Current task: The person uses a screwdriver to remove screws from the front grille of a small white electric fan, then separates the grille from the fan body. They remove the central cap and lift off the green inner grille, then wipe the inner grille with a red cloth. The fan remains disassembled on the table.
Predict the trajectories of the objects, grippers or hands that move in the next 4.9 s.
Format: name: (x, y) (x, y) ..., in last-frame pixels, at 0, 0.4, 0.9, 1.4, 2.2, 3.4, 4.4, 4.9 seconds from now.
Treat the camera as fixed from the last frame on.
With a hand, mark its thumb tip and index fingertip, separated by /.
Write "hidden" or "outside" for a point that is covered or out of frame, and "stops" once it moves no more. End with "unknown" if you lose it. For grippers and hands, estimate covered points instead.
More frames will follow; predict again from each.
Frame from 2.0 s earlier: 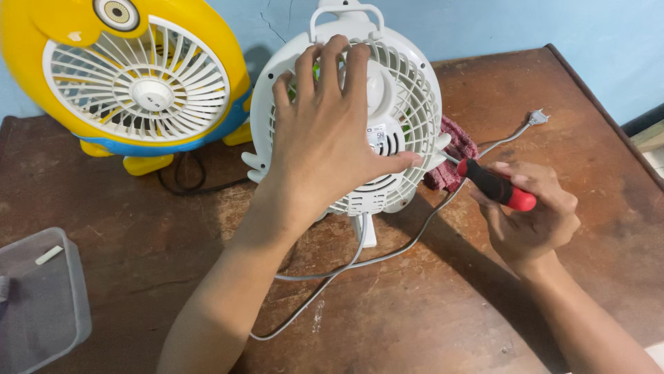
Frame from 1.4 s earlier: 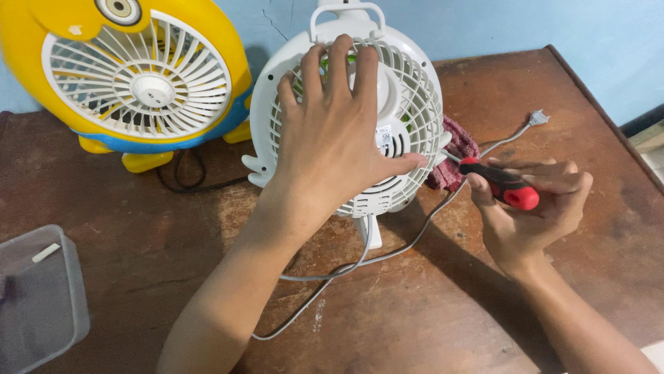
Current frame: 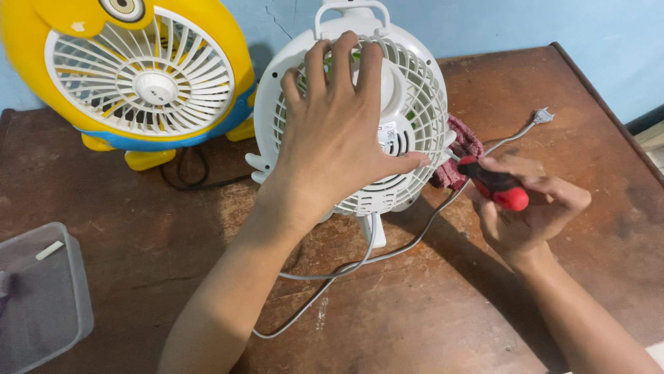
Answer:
red and black screwdriver: (491, 182) (488, 183) (490, 171) (485, 171) (474, 162) (475, 170) (501, 190) (523, 140)
white fan body with blades: (351, 119) (356, 114) (358, 117) (354, 117) (348, 118) (351, 120) (364, 115) (389, 119)
left hand: (420, 165)/(372, 48) (420, 162)/(371, 48) (417, 158)/(369, 50) (417, 158)/(368, 48) (419, 163)/(372, 53) (414, 160)/(364, 53) (420, 166)/(373, 58) (415, 184)/(391, 66)
right hand: (483, 182)/(534, 184) (475, 191)/(497, 173) (486, 187)/(513, 164) (487, 201)/(517, 173) (489, 178)/(508, 162) (459, 195)/(481, 149) (486, 197)/(516, 180) (496, 140)/(492, 122)

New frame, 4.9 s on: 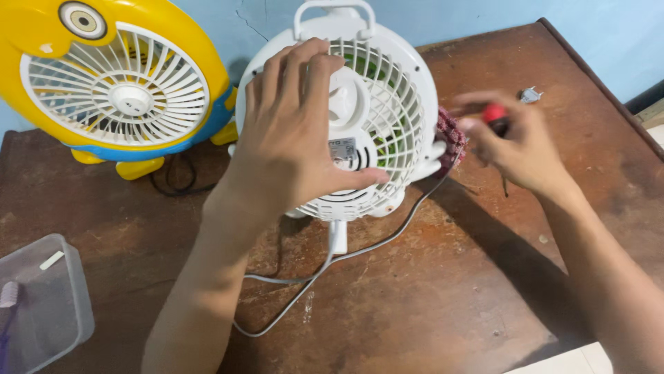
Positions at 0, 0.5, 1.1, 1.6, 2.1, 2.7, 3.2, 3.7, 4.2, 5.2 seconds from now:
red and black screwdriver: (497, 125) (474, 134) (497, 114) (505, 108) (499, 110) (510, 122) (502, 92) (533, 65) (543, 92) (455, 100)
white fan body with blades: (340, 117) (367, 116) (385, 107) (385, 105) (378, 98) (388, 109) (372, 124) (341, 119) (325, 122) (319, 125)
white front cover with green grille: hidden hidden (457, 78) (454, 55) (450, 47) hidden hidden hidden hidden hidden
left hand: (377, 181)/(334, 64) (383, 181)/(338, 76) (391, 174)/(348, 58) (388, 169)/(345, 63) (394, 155)/(330, 50) (422, 145)/(340, 49) (482, 30)/(414, 46) outside/(362, 33) outside/(308, 40) (342, 6)/(294, 50)
right hand: (469, 128)/(465, 109) (464, 141)/(436, 125) (484, 134)/(466, 109) (484, 109)/(473, 91) (468, 120)/(474, 77) (476, 142)/(475, 108) (466, 115)/(456, 85) (561, 36)/(563, 27) (531, 131)/(570, 91) (433, 132)/(492, 102)

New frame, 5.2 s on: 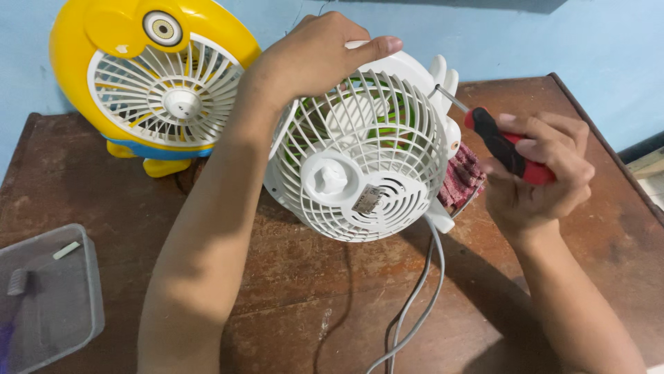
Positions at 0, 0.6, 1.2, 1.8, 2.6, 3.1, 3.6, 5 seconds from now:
red and black screwdriver: (499, 142) (492, 138) (492, 135) (484, 134) (469, 115) (490, 131) (518, 79) (529, 165)
white fan body with blades: (359, 149) (356, 157) (354, 168) (355, 168) (354, 164) (354, 167) (372, 184) (387, 209)
left hand: (400, 47)/(344, 78) (390, 48)/(347, 79) (390, 63)/(350, 92) (388, 59)/(347, 85) (387, 59)/(347, 91) (376, 58)/(334, 105) (398, 71)/(364, 127) (418, 179)/(393, 134)
right hand: (474, 168)/(534, 148) (475, 147)/(498, 119) (486, 144)/(523, 125) (470, 131)/(514, 81) (480, 121)/(518, 76) (485, 146)/(519, 112) (456, 88)/(480, 92) (462, 154)/(500, 162)

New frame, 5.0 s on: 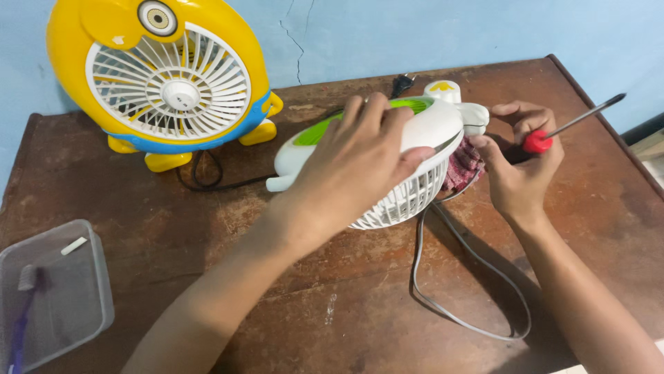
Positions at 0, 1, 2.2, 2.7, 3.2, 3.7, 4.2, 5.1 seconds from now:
red and black screwdriver: (539, 140) (513, 124) (442, 175) (443, 172) (446, 171) (449, 172) (468, 188) (471, 212)
white fan body with blades: (399, 187) (387, 180) (402, 181) (404, 177) (391, 174) (404, 163) (404, 163) (393, 163)
white front cover with green grille: (363, 125) (344, 134) (333, 133) (334, 132) (331, 130) (327, 123) (319, 124) (342, 102)
left hand: (432, 155)/(406, 112) (424, 121)/(387, 95) (417, 143)/(415, 90) (421, 134)/(423, 92) (416, 110)/(428, 85) (425, 104)/(421, 77) (428, 99)/(424, 63) (415, 90)/(408, 60)
right hand: (473, 132)/(510, 138) (455, 116)/(488, 124) (440, 188)/(440, 177) (449, 172)/(434, 176) (441, 178)/(443, 176) (446, 178)/(444, 170) (465, 199)/(467, 175) (468, 165)/(464, 146)

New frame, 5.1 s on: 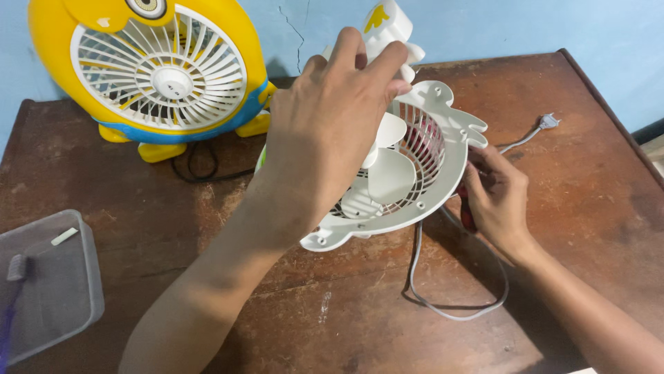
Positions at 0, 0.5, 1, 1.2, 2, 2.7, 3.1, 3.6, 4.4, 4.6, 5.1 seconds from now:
white fan body with blades: (384, 164) (390, 167) (399, 167) (396, 164) (379, 166) (382, 161) (373, 159) (387, 153) (399, 146) (398, 149) (388, 145)
white front cover with green grille: (332, 99) (359, 62) (334, 75) (311, 76) (219, 176) (260, 265) stops
left hand: (405, 88)/(398, 56) (417, 79)/(416, 42) (393, 118)/(385, 63) (325, 127)/(315, 75) (128, 138)/(137, 116) (155, 259)/(155, 245) (231, 249)/(181, 203) (318, 149)/(276, 108) (315, 149)/(309, 131) (302, 161)/(305, 141) (381, 272)/(393, 215)
right hand: (465, 165)/(461, 145) (474, 161)/(470, 144) (484, 162)/(480, 152) (483, 161)/(485, 147) (461, 140)/(460, 118) (455, 78)/(446, 35) (445, 73)/(437, 33) (457, 68)/(462, 47) (472, 102)/(466, 96) (472, 99)/(466, 97) (468, 84)/(459, 68)

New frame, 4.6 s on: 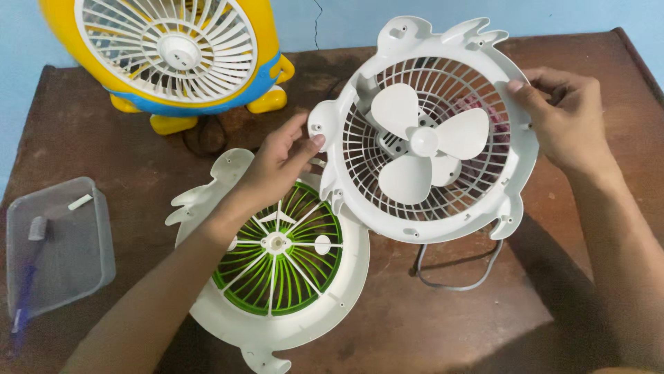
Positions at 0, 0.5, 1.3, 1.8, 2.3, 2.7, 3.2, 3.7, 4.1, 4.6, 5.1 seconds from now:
white fan body with blades: (425, 137) (419, 129) (412, 71) (418, 71) (439, 74) (426, 80) (425, 84) (431, 83) (429, 65) (434, 58) (426, 67)
red knitted cloth: (483, 119) (483, 119) (483, 119) (474, 130) (516, 122) (526, 148) stops
left hand: (320, 143)/(325, 123) (394, 266)/(412, 207) (358, 59)/(363, 54) (358, 39)/(367, 36) (435, 79)/(426, 76) (485, 95)/(458, 88) (393, 20)/outside unknown
right hand: (512, 87)/(506, 84) (510, 69)/(502, 50) (536, 123)/(528, 116) (478, 161)/(482, 156) (521, 148)/(534, 149) (500, 175)/(502, 162) (458, 219)/(453, 171) (479, 190)/(474, 166) (499, 125)/(502, 104) (488, 109)/(494, 101) (472, 129)/(482, 126)

